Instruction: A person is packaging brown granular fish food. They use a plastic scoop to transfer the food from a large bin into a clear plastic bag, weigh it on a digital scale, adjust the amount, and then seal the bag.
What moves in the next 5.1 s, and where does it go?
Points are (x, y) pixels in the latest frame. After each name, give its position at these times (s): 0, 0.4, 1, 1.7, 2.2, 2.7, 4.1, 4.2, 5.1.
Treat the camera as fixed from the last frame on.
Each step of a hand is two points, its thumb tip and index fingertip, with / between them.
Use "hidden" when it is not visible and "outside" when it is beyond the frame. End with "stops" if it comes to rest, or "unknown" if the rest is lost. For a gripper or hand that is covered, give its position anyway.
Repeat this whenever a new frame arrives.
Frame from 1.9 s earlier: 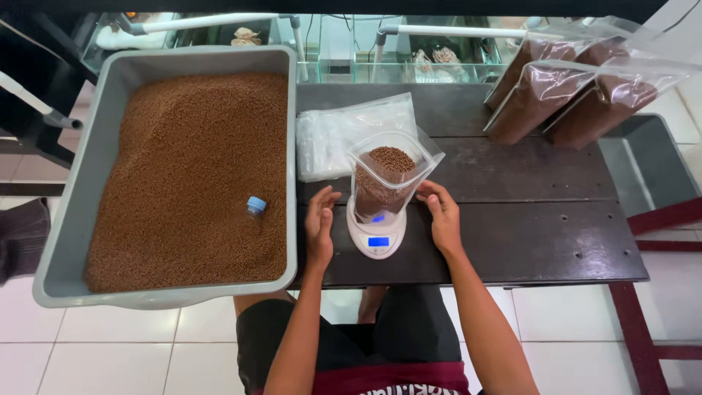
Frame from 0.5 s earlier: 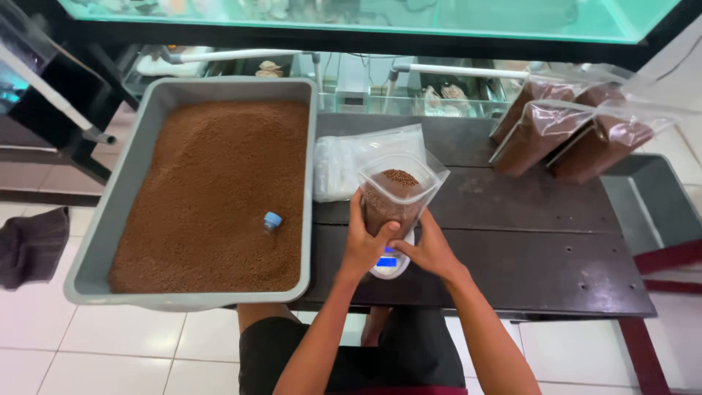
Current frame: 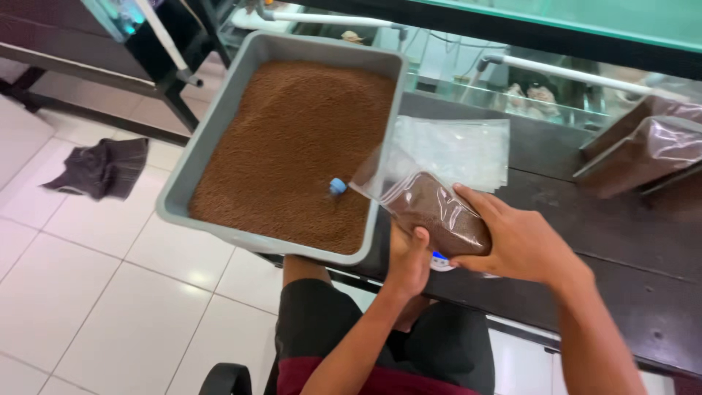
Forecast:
clear zip bag of brown fish food: (426, 205) (414, 208) (412, 204) (479, 189) (469, 191) (461, 197) (463, 196) (463, 195) (403, 194)
left hand: (421, 230)/(415, 191) (396, 226)/(421, 193) (404, 218)/(392, 193) (491, 222)/(455, 157) (481, 224)/(455, 168) (414, 223)/(399, 178) (449, 233)/(426, 174) (461, 228)/(437, 175) (393, 213)/(399, 179)
right hand: (454, 263)/(457, 185) (445, 256)/(432, 175) (441, 259)/(441, 184) (446, 238)/(471, 197) (451, 234)/(477, 191) (512, 228)/(505, 204) (443, 243)/(481, 193) (442, 239)/(476, 197) (431, 235)/(408, 161)

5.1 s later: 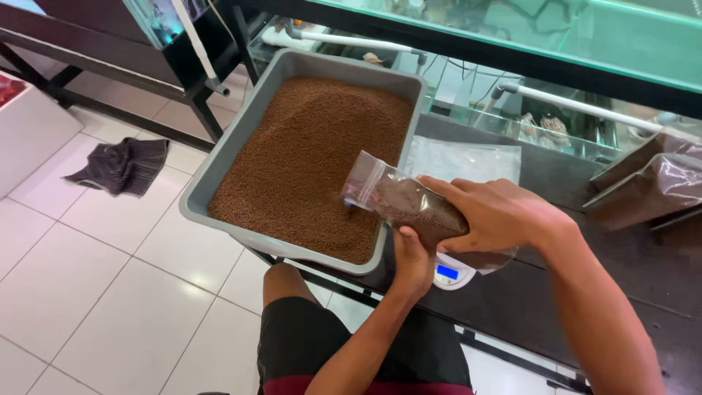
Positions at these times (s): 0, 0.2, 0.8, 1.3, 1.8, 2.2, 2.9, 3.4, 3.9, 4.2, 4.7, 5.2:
clear zip bag of brown fish food: (415, 208) (411, 209) (407, 208) (427, 205) (483, 206) (477, 212) (474, 216) (474, 216) (474, 216) (474, 216) (480, 194) (315, 150)
left hand: (403, 225)/(411, 194) (397, 224)/(415, 200) (392, 223)/(414, 200) (430, 219)/(403, 191) (484, 233)/(461, 186) (460, 238)/(440, 181) (429, 240)/(420, 194) (431, 240)/(422, 195) (436, 242)/(424, 197) (446, 250)/(431, 204) (508, 250)/(433, 172) (357, 185)/(266, 144)
right hand: (440, 249)/(422, 177) (436, 246)/(418, 177) (432, 248)/(415, 178) (439, 250)/(451, 180) (462, 247)/(489, 206) (458, 254)/(496, 207) (466, 258)/(494, 219) (462, 259)/(488, 221) (459, 260)/(483, 223) (459, 259)/(486, 223) (453, 237)/(473, 212) (364, 195)/(361, 186)

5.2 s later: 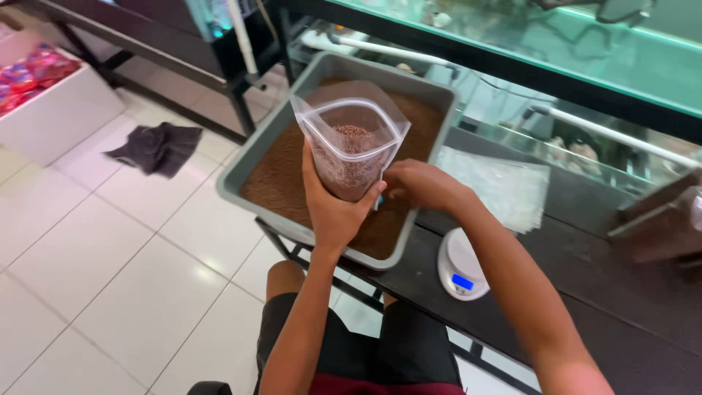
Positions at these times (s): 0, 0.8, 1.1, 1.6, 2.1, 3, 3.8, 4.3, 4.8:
clear zip bag of brown fish food: (351, 148) (330, 159) (328, 156) (344, 157) (347, 156) (327, 154) (517, 165) (512, 220) (492, 232)
clear bottle scoop with blue cap: (378, 204) (393, 178) (403, 150) (382, 84) (378, 95) (384, 180) (371, 198) stops
left hand: (387, 186)/(306, 138) (354, 190)/(285, 148) (353, 188)/(284, 147) (360, 192)/(302, 146) (361, 194)/(304, 147) (353, 189)/(284, 147) (534, 220)/(468, 123) (517, 258)/(482, 195) (467, 241)/(452, 199)
right hand: (388, 199)/(387, 190) (404, 179)/(398, 171) (420, 147)/(414, 141) (413, 88)/(401, 65) (408, 104)/(398, 79) (394, 179)/(390, 162) (507, 220)/(501, 186) (497, 259)/(511, 232) (488, 272)/(522, 229)

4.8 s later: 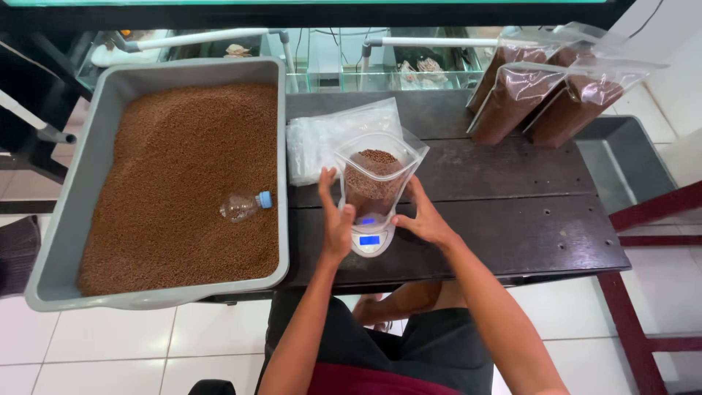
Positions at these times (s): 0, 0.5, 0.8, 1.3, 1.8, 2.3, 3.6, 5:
clear zip bag of brown fish food: (374, 181) (376, 181) (376, 181) (376, 181) (377, 177) (343, 175) (322, 189) (320, 188)
left hand: (351, 205)/(323, 169) (318, 215)/(319, 186) (318, 216)/(321, 188) (356, 221)/(331, 188) (382, 201)/(342, 162) (343, 198)/(319, 176) (316, 215)/(330, 187) (315, 211)/(316, 178)
right hand: (387, 219)/(398, 165) (397, 228)/(408, 187) (398, 227)/(408, 189) (391, 233)/(407, 192) (373, 226)/(398, 173) (373, 228)/(365, 155) (359, 228)/(322, 165) (356, 227)/(326, 167)

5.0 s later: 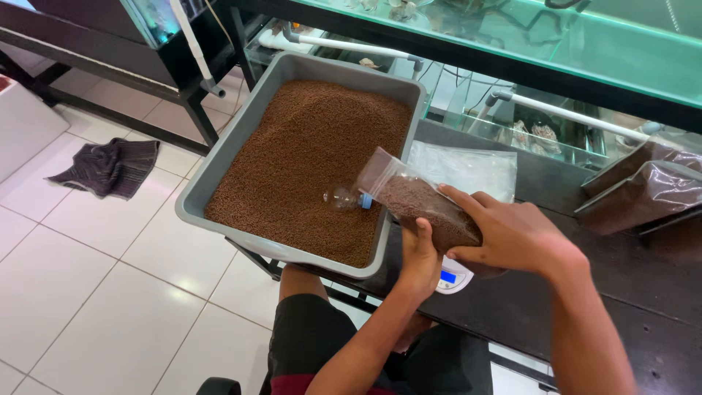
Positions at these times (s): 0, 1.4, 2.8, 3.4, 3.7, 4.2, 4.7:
clear zip bag of brown fish food: (422, 205) (470, 221) (470, 221) (486, 222) (539, 256) (566, 281) (558, 288)
left hand: (418, 223)/(419, 195) (435, 251)/(425, 193) (438, 245)/(426, 207) (472, 254)/(457, 204) (523, 288)/(511, 229) (560, 304)/(561, 245) (569, 284)/(567, 256)
right hand: (452, 252)/(441, 188) (477, 262)/(503, 220) (467, 264)/(485, 232) (468, 262)/(495, 231) (509, 297)/(543, 269) (562, 314)/(609, 267) (568, 293)/(594, 270)

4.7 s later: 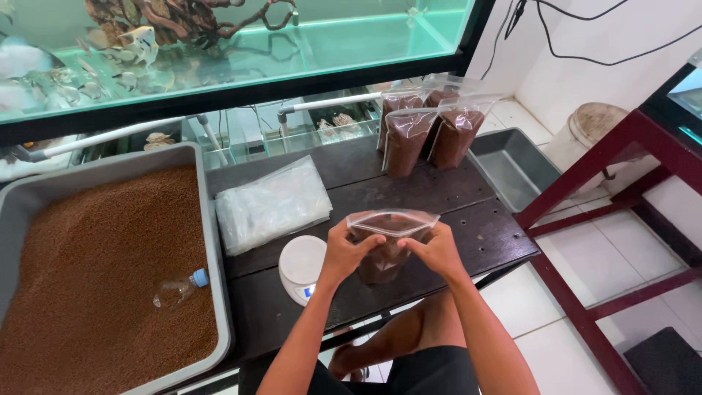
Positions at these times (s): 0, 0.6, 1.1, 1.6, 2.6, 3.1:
right hand: (395, 242)/(401, 214) (395, 230)/(397, 226) (392, 229)/(395, 227) (393, 227)/(396, 226) (390, 228)/(395, 230) (395, 227)/(399, 227)

